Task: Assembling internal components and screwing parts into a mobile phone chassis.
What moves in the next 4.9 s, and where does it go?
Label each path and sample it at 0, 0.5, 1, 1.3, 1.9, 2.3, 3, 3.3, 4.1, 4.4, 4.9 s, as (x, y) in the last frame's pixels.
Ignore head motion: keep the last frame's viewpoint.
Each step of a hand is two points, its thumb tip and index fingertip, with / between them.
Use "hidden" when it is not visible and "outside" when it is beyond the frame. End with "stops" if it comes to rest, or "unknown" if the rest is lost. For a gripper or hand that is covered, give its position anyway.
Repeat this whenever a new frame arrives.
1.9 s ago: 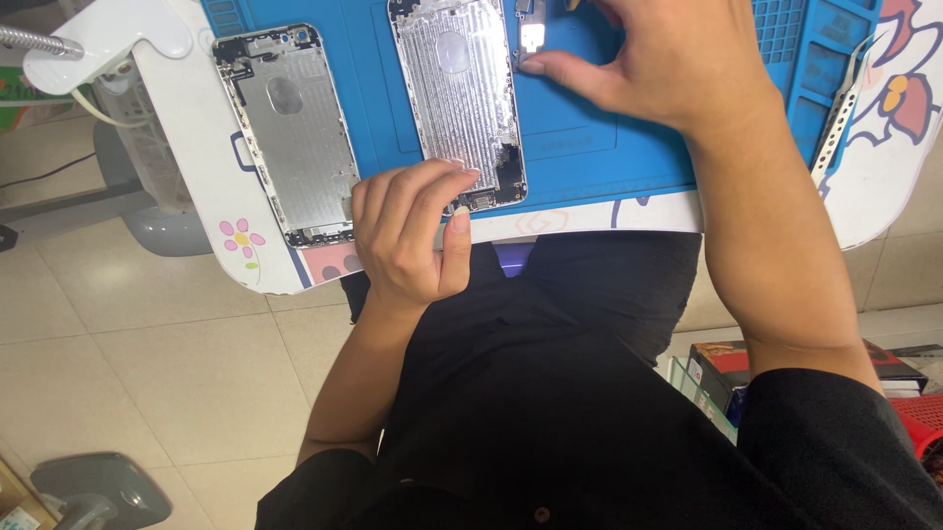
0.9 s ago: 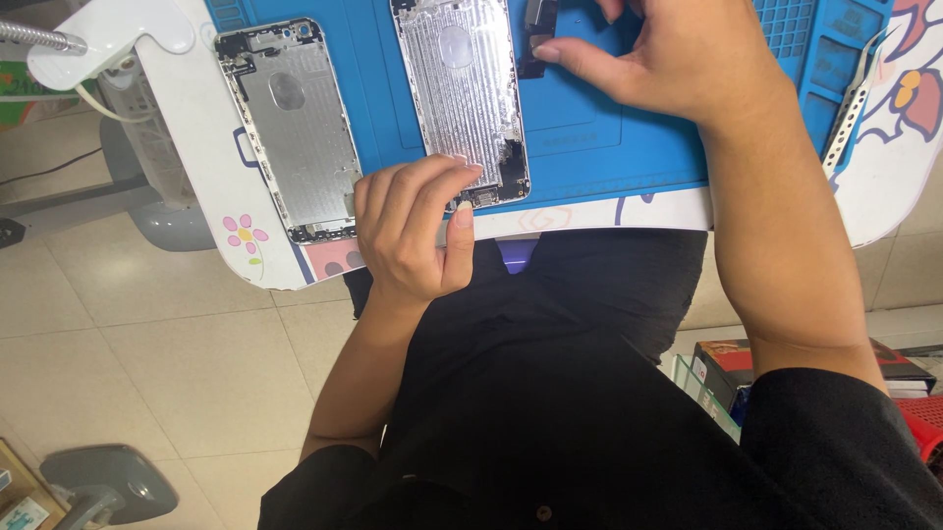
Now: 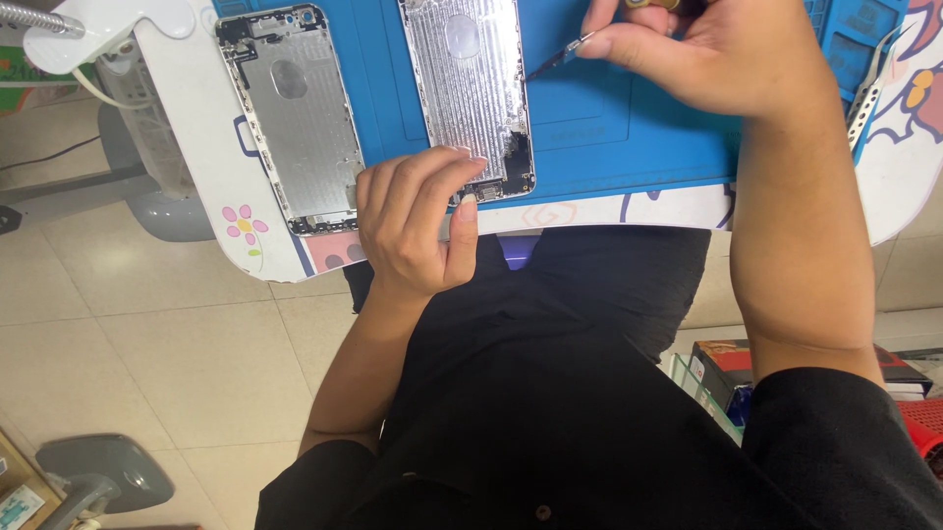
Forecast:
gold precision screwdriver: (651, 4) (598, 104) (674, 16) (646, 46) (655, 43) (586, 122) (588, 93) (585, 96) (568, 111) (570, 116) (569, 119)
black loudspeaker module: (554, 62) (520, 179) (499, 178) (495, 182) (495, 176) (510, 180) (520, 153) stops
small metal bracket: (576, 46) (536, 171) (583, 79) hidden hidden hidden hidden hidden hidden hidden hidden
left hand: (470, 200)/(475, 163) (522, 203)/(489, 172) (494, 183)/(481, 179) (494, 187)/(479, 184) (490, 185)/(473, 182) (497, 189)/(484, 182) (513, 203)/(505, 180) (502, 201)/(501, 180) (491, 200)/(495, 171) (489, 206)/(502, 176) (502, 201)/(512, 178)
right hand: (584, 62)/(601, 41) (551, 173)/(551, 154) (597, 81)/(609, 56) (596, 109)/(597, 83) (586, 108)/(600, 74) (541, 180)/(531, 160) (544, 123)/(550, 105) (546, 139)/(563, 122) (534, 147)/(553, 128) (539, 143)/(552, 126) (545, 131)/(529, 121)

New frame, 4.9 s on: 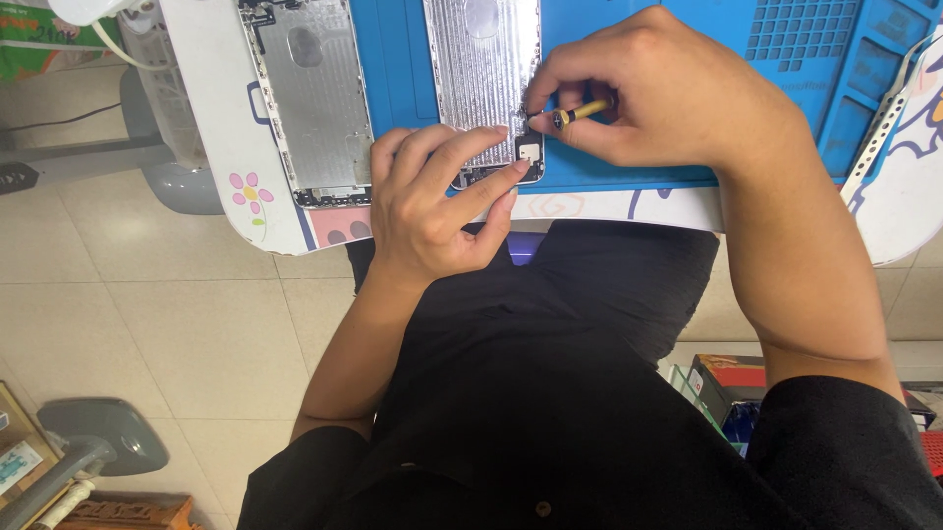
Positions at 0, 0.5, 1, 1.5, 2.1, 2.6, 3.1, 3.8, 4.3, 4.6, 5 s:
gold precision screwdriver: (584, 110) (597, 114) (594, 121) (588, 124) (624, 84) (660, 46) (651, 58) (616, 129) (606, 126) (603, 120) (604, 115)
small metal bracket: hidden hidden hidden hidden (602, 82) (596, 76) (594, 105) hidden hidden hidden hidden
left hand: (509, 190)/(522, 167) (511, 189)/(523, 169) (511, 189)/(521, 168) (512, 190)/(522, 166) (509, 190)/(518, 166) (511, 189)/(520, 169) (511, 188)/(520, 166) (510, 191)/(518, 169) (534, 221)/(524, 209) (566, 259)/(566, 200) (574, 247)/(583, 183)
right hand: (558, 121)/(543, 110) (572, 129)/(564, 121) stops

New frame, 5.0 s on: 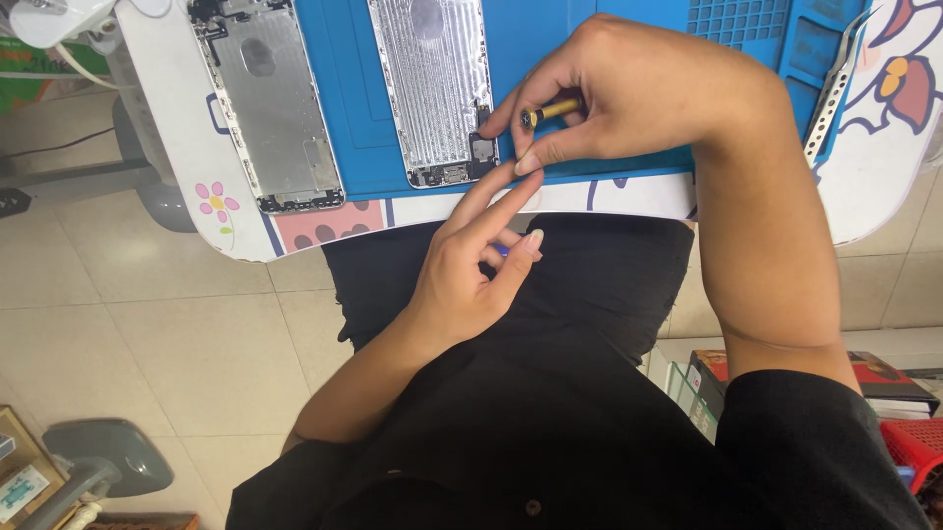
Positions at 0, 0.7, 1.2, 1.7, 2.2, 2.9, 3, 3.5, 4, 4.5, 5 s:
gold precision screwdriver: (554, 110) (554, 114) (556, 120) (540, 146) (520, 200) (529, 211) stops
small metal bracket: hidden (476, 203) (438, 143) (434, 139) (436, 139) (442, 136) (445, 135) (458, 131) (465, 131) (470, 127) (470, 121)
left hand: (535, 240)/(540, 177) (486, 232)/(483, 221) (451, 169)/(448, 159) (439, 158)/(428, 131) (443, 157)/(428, 130) (446, 151)/(440, 118) (449, 151)/(444, 120) (453, 142)/(445, 121) (466, 142)/(454, 123) (465, 135)/(462, 118) (465, 125)/(462, 116)
right hand: (530, 160)/(544, 146) (515, 153)/(511, 147) (516, 162)/(510, 153) (514, 182)/(532, 161) (486, 211)/(526, 197) (495, 202)/(484, 179) stops

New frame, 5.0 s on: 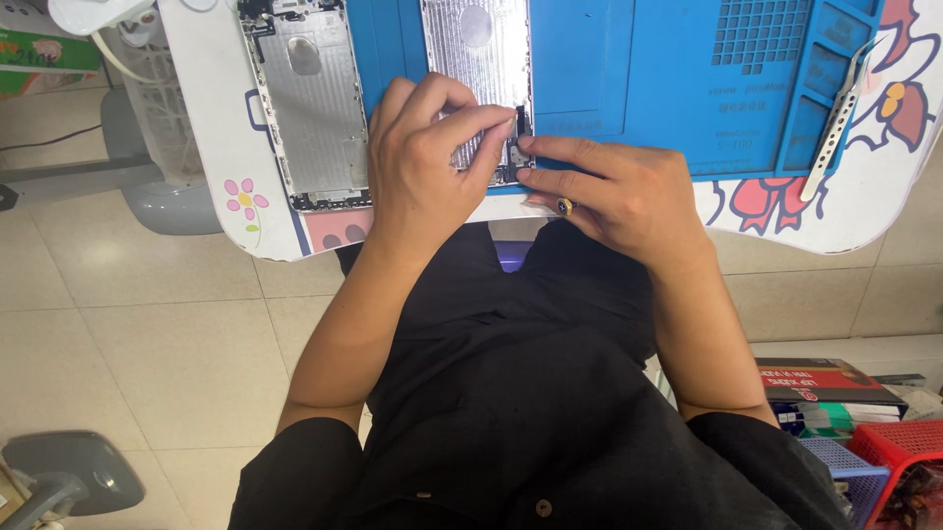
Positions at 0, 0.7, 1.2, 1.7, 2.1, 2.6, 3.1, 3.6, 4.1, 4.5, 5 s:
gold precision screwdriver: (567, 206) (564, 205) (612, 225) (695, 189) (690, 82) outside outside outside outside outside (669, 5)
left hand: (508, 127)/(507, 117) (502, 129)/(498, 120) (499, 130)/(495, 121) (494, 132)/(493, 124) (497, 130)/(492, 123) (491, 128)/(488, 122) (494, 122)/(490, 116) stops
right hand: (531, 202)/(525, 178) (523, 200)/(522, 175) (567, 182)/(564, 160) (839, 224)/(710, 150) (709, 82)/(669, 70) outside outside outside outside/(639, 1) (625, 12)/outside (618, 25)/(622, 27)

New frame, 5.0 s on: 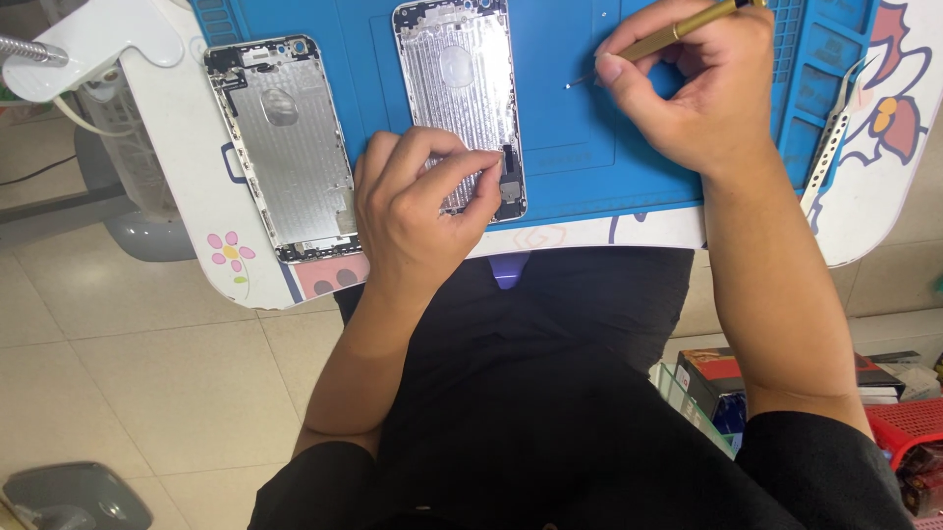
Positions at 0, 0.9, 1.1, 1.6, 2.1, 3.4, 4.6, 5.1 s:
gold precision screwdriver: (663, 38) (649, 40) (647, 38) (613, 109) (584, 107) (572, 125) (582, 141) (562, 144)
tiny silver screw: (567, 85) (564, 87) (564, 85) (528, 163) hidden hidden hidden hidden
right hand: (612, 59)/(616, 61) (612, 55)/(618, 64) (616, 55)/(618, 60) (556, 135)/(567, 129) (531, 137)/(546, 129) (522, 151)/(542, 142) (547, 140)/(535, 129) (527, 155)/(515, 125)

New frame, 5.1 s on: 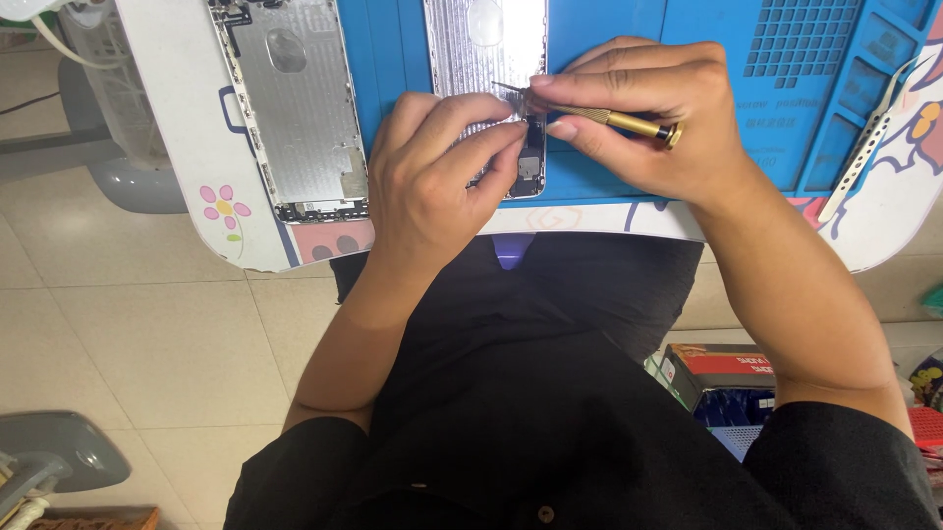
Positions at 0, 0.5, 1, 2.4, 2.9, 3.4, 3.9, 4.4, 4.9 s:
gold precision screwdriver: (597, 115) (594, 122) (596, 124) (606, 114) (608, 110) (614, 98) (631, 109) (627, 117) (625, 116)
left hand: (514, 136)/(517, 126) (515, 137)/(519, 126) (513, 138)/(518, 124) (515, 138)/(519, 127) (512, 140)/(517, 127) (513, 142)/(515, 128) (515, 133)/(498, 111) (524, 136)/(505, 120) (521, 136)/(502, 126)
right hand: (557, 124)/(548, 88) (547, 132)/(542, 97) (549, 132)/(543, 101) (562, 116)/(555, 102) (568, 111)/(559, 99) (575, 99)/(562, 89) (581, 117)/(578, 103) (582, 128)/(576, 111) (580, 125)/(576, 112)

